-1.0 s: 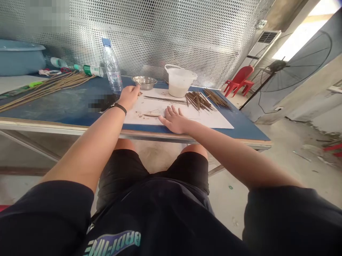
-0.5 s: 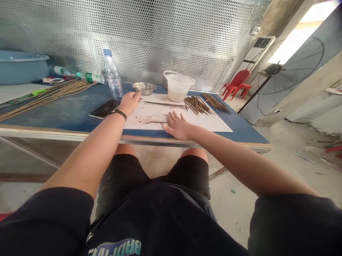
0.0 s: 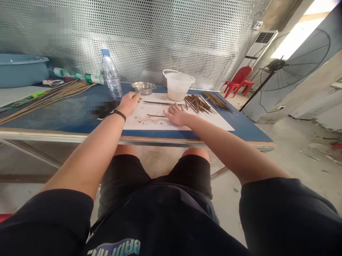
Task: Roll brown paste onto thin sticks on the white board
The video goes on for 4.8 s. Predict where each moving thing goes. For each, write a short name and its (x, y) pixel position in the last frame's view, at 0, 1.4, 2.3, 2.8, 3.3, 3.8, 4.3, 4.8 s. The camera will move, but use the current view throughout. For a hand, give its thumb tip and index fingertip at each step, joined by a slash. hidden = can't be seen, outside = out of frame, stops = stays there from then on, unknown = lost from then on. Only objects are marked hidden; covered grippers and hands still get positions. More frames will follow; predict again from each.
thin paste-coated stick: (166, 116) (169, 117) (170, 116) (172, 118) (173, 122) (174, 120) (173, 116) (176, 122)
right hand: (161, 112)/(167, 107) (168, 120)/(170, 115) (165, 119)/(169, 112) (170, 122)/(170, 115) (176, 134)/(177, 122) (176, 124)/(177, 115) (170, 118)/(171, 113) (175, 131)/(177, 121)

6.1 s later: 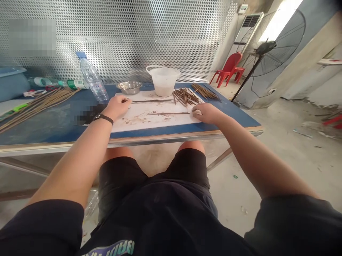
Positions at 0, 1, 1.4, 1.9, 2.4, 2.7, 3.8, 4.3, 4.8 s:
thin paste-coated stick: (168, 113) (168, 113) (152, 118) (152, 116) (152, 115) (151, 118) (148, 121) (147, 118) (141, 113)
lump of brown paste: hidden (125, 102) (126, 102) (126, 102) (126, 103) (126, 103) (126, 101) (126, 101) (131, 109)
left hand: (131, 102)/(126, 106) (132, 102)/(128, 108) (132, 101)/(128, 107) (132, 102)/(127, 108) (132, 102)/(128, 109) (133, 103)/(128, 108) (132, 102)/(129, 106) (132, 103)/(128, 106) (139, 115)/(137, 113)
right hand: (191, 113)/(190, 111) (139, 106)/(146, 103) (143, 113)/(154, 105) (144, 108)/(153, 101) (144, 103)/(152, 98) (147, 106)/(154, 100) (151, 112)/(157, 104) (152, 107)/(155, 100) (149, 96)/(155, 96)

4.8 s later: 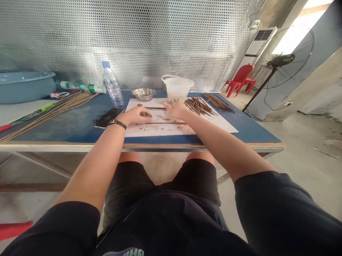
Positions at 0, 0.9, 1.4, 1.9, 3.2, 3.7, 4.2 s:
thin paste-coated stick: (165, 123) (165, 123) (165, 123) hidden (152, 122) hidden hidden
lump of brown paste: (144, 114) (146, 112) (145, 112) (143, 101) (139, 105) stops
left hand: (152, 121)/(150, 118) (155, 119)/(152, 117) (154, 117)/(150, 118) (152, 107)/(148, 106) (134, 93)/(133, 96) (134, 93)/(132, 96) unknown
right hand: (163, 103)/(168, 103) (155, 118)/(155, 120) (155, 118)/(155, 118) (154, 120)/(154, 121) (138, 117)/(149, 111) (139, 107)/(149, 103) (139, 106)/(149, 103)

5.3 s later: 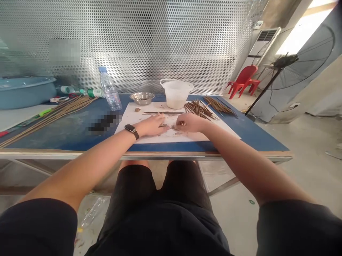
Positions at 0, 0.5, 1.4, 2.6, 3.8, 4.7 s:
thin paste-coated stick: (158, 127) (154, 132) stops
left hand: (170, 128)/(166, 119) (172, 152)/(164, 130) (179, 149)/(166, 129) (176, 155)/(168, 134) (178, 148)/(167, 127) (183, 156)/(171, 132)
right hand: (175, 126)/(179, 129) (180, 117)/(187, 122) (180, 118)/(186, 122) stops

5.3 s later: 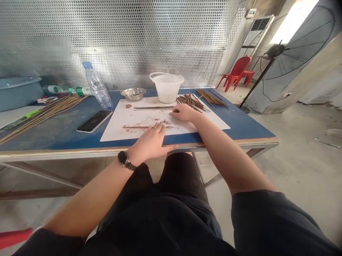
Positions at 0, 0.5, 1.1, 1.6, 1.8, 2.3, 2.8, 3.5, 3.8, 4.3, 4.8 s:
left hand: (178, 146)/(165, 126) (165, 129)/(156, 116) (153, 143)/(148, 123) (153, 140)/(147, 119) (146, 137)/(143, 118) (141, 138)/(143, 118) (141, 135)/(145, 119) (150, 135)/(149, 123) (146, 133)/(149, 123) (146, 134)/(147, 123) (149, 135)/(146, 120)
right hand: (170, 115)/(175, 117) (173, 111)/(176, 116) (142, 133)/(151, 124) (150, 137)/(153, 125) (143, 133)/(146, 122) (138, 133)/(149, 123) (141, 142)/(149, 129) (142, 144)/(151, 129) (141, 138)/(151, 122) (144, 134)/(154, 123) (147, 137)/(159, 125)

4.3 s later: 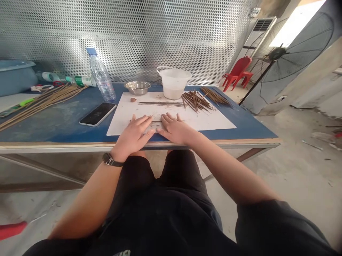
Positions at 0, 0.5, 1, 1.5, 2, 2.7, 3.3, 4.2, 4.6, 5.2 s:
right hand: (153, 129)/(160, 118) (157, 132)/(165, 121) (164, 134)/(170, 123) (168, 131)/(173, 119) (160, 123)/(167, 115) (166, 121)/(171, 114) (172, 137)/(176, 120) (171, 127)/(176, 117) (172, 119)/(176, 112) (176, 118)/(181, 111)

